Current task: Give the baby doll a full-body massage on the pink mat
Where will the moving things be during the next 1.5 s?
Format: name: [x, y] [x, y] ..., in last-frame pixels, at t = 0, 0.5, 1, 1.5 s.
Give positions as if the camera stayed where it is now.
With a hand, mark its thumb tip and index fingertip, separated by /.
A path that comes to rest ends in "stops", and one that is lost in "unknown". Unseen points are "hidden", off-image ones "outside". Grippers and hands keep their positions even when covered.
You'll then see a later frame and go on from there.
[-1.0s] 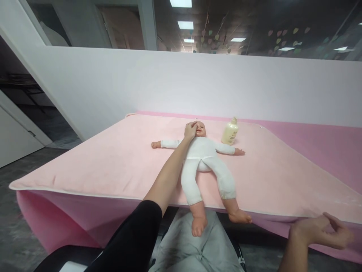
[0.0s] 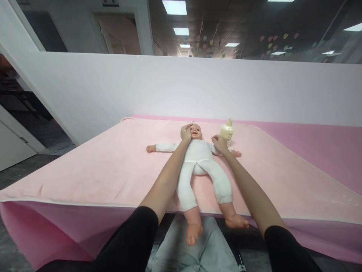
right hand: [214, 139]/[211, 140] [198, 127]/[199, 124] [197, 128]/[198, 127] [200, 130]/[199, 127]

